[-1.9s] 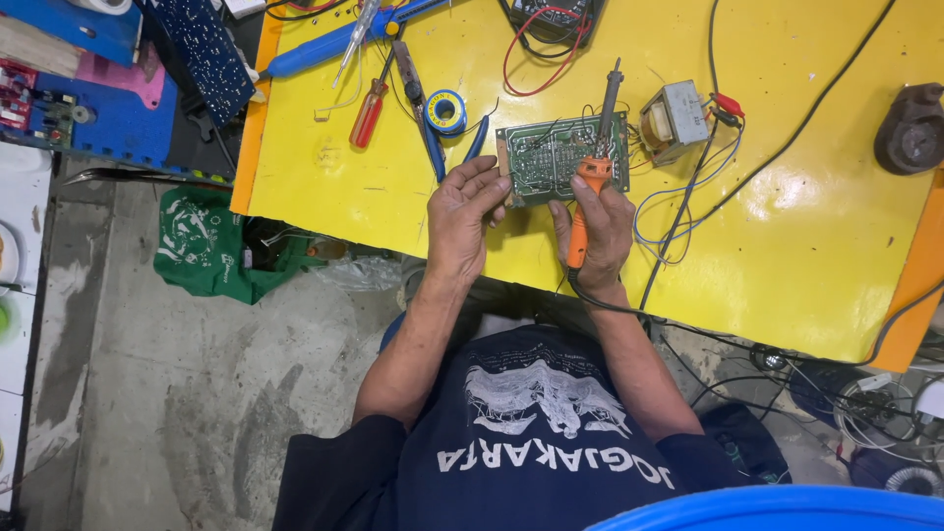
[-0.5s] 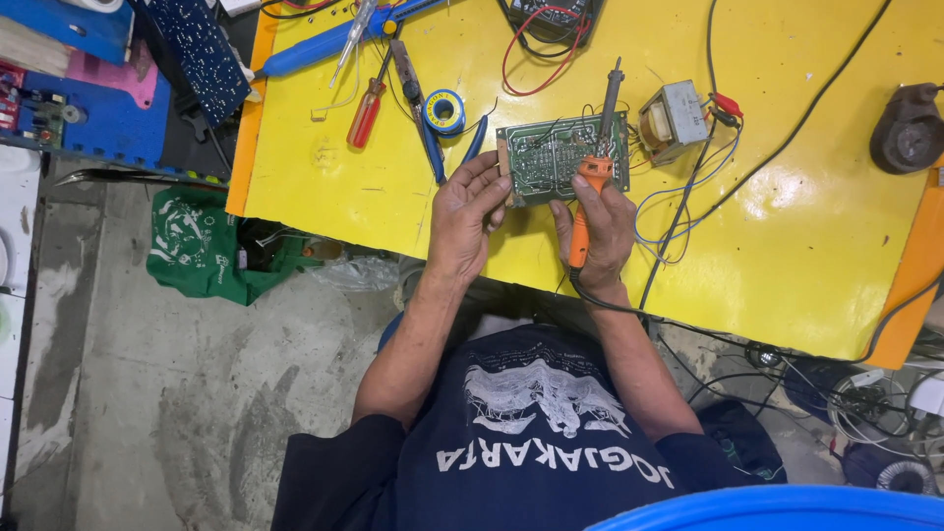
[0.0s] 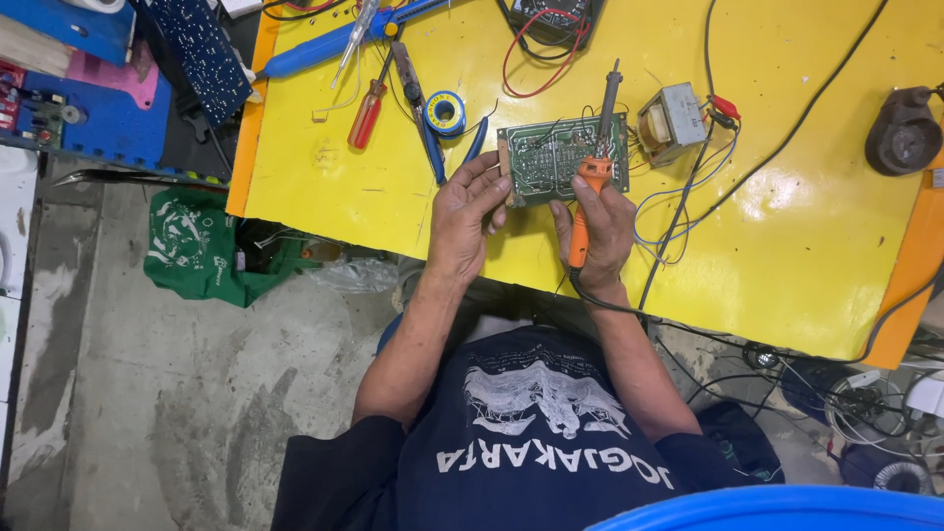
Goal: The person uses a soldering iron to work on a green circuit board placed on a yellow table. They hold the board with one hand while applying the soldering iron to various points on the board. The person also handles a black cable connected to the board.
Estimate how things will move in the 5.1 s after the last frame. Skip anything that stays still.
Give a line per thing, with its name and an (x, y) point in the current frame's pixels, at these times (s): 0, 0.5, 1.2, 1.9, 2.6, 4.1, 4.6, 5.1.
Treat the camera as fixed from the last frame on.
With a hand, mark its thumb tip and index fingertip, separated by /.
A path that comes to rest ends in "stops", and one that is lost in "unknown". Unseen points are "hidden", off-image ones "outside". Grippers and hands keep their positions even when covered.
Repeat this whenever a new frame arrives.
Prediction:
orange soldering iron: (592, 180) (597, 187) (572, 196) (594, 237) stops
left hand: (506, 184)/(497, 159) (493, 199)/(504, 196) (510, 207)/(513, 204) (498, 182)/(494, 181) stops
right hand: (557, 204)/(579, 183) (557, 216)/(582, 191) (545, 224)/(566, 206) (599, 245)/(604, 232) (603, 242)/(606, 228) stops

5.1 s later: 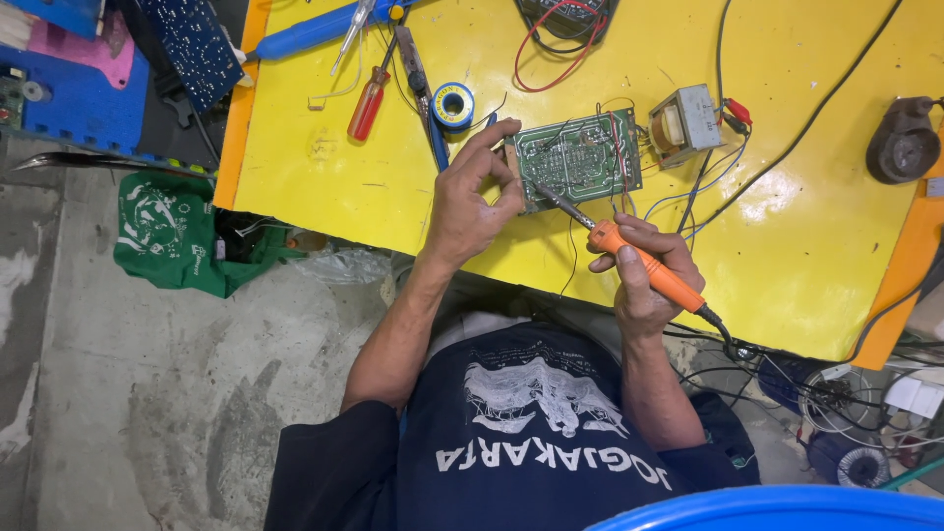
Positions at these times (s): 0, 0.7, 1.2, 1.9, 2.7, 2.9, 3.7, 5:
orange soldering iron: (615, 243) (617, 244) (613, 195) (604, 190) (601, 190) (602, 191) (604, 190) (611, 190)
left hand: (516, 184)/(513, 185) (518, 181)/(512, 182) (504, 188)/(498, 176) (531, 188)/(531, 176) (533, 186)/(523, 182) (533, 186)/(524, 181) (533, 185)/(519, 182) (531, 185)/(526, 173)
right hand: (627, 248)/(627, 235) (628, 252)/(627, 239) (572, 220)/(597, 202) (569, 218)/(588, 198) (574, 221)/(589, 199) (570, 220)/(587, 198) (572, 219)/(589, 197) (581, 210)/(594, 194)

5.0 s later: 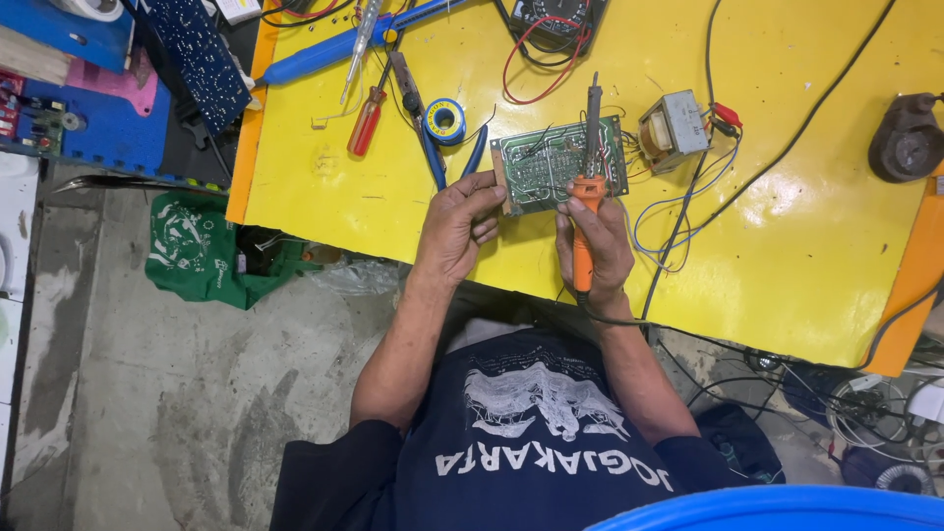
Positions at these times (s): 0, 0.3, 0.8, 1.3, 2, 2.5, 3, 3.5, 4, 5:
orange soldering iron: (588, 193) (598, 181) (608, 203) (606, 204) (610, 197) (609, 193) (608, 194) (608, 196) stops
green circuit board: (559, 165) (560, 165) (569, 180) (579, 175) stops
left hand: (510, 190)/(506, 180) (519, 201)/(511, 170) (526, 208)/(528, 170) (528, 194)/(535, 154) (528, 186)/(536, 152) (531, 189)/(537, 158) (528, 188)/(534, 160) (531, 190)/(537, 163) (530, 190)/(536, 165) (485, 187)/(504, 186)
right hand: (562, 214)/(571, 197) (570, 209)/(587, 186) (572, 224)/(592, 209) (574, 225)/(589, 212) (578, 221)/(595, 200) (577, 219)/(592, 199) (576, 220)/(591, 200) stops

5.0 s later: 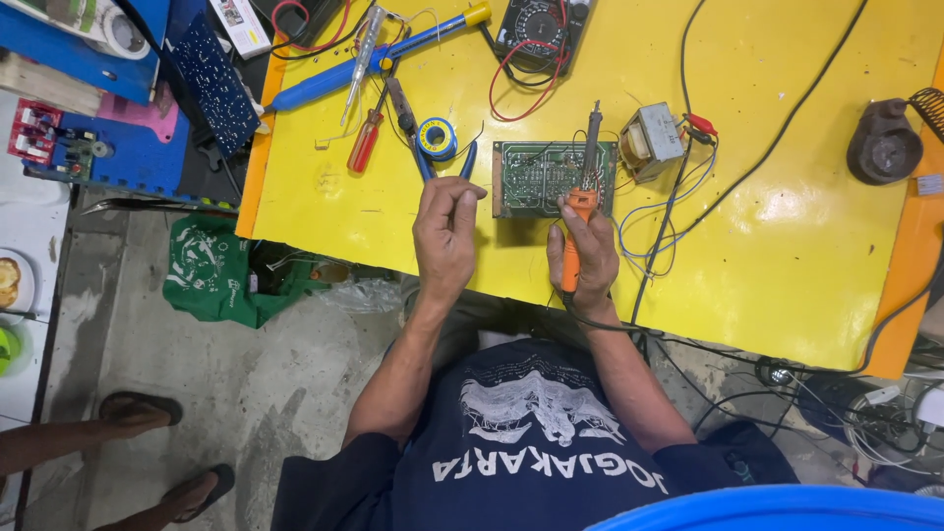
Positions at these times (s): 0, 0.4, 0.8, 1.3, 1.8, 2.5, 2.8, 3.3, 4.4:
left hand: (465, 191)/(484, 191) (483, 184)/(486, 173) (495, 178)/(501, 176) (488, 170)/(490, 167) (488, 169)/(487, 168) (492, 169)/(490, 167) (493, 169)/(491, 167) (485, 177)/(491, 177) (508, 170)/(510, 171)

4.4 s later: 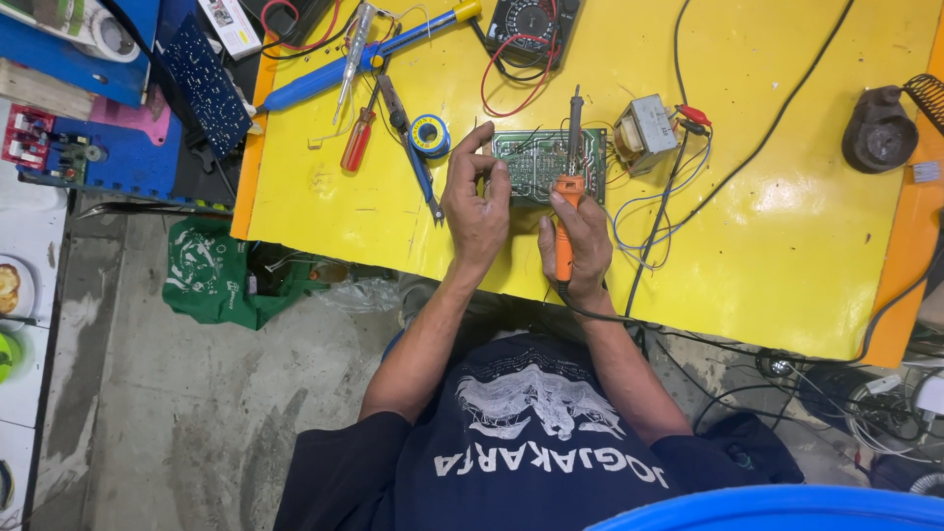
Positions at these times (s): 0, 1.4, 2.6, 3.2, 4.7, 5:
orange soldering iron: (569, 193) (599, 265) (574, 263) stops
left hand: (499, 165)/(501, 166) (512, 189)/(508, 195) (513, 193)/(511, 201) stops
right hand: (545, 218)/(554, 197) (588, 283)/(587, 270) (563, 277)/(560, 266) stops

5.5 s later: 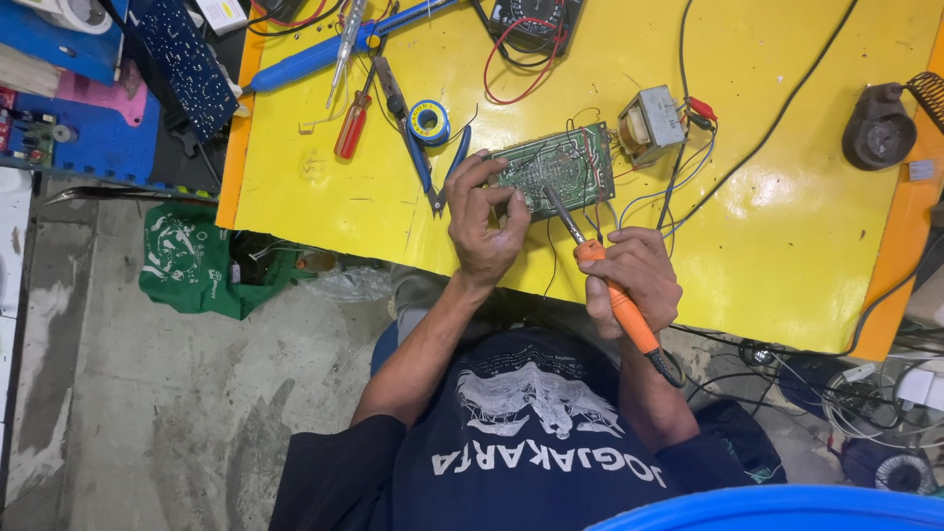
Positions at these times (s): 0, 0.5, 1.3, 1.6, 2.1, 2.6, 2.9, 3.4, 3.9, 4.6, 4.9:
orange soldering iron: (597, 264) (584, 262) (584, 262) (594, 265) (586, 211) (576, 182) (619, 204) (623, 218) (620, 226) stops
right hand: (590, 280)/(581, 265) (579, 276)/(569, 264) (574, 278)/(568, 266) (585, 284)/(576, 269) (556, 233)/(570, 212) (545, 207)/(563, 187) (600, 232)/(617, 207) (618, 223)/(632, 211) (621, 222)/(629, 221) stops

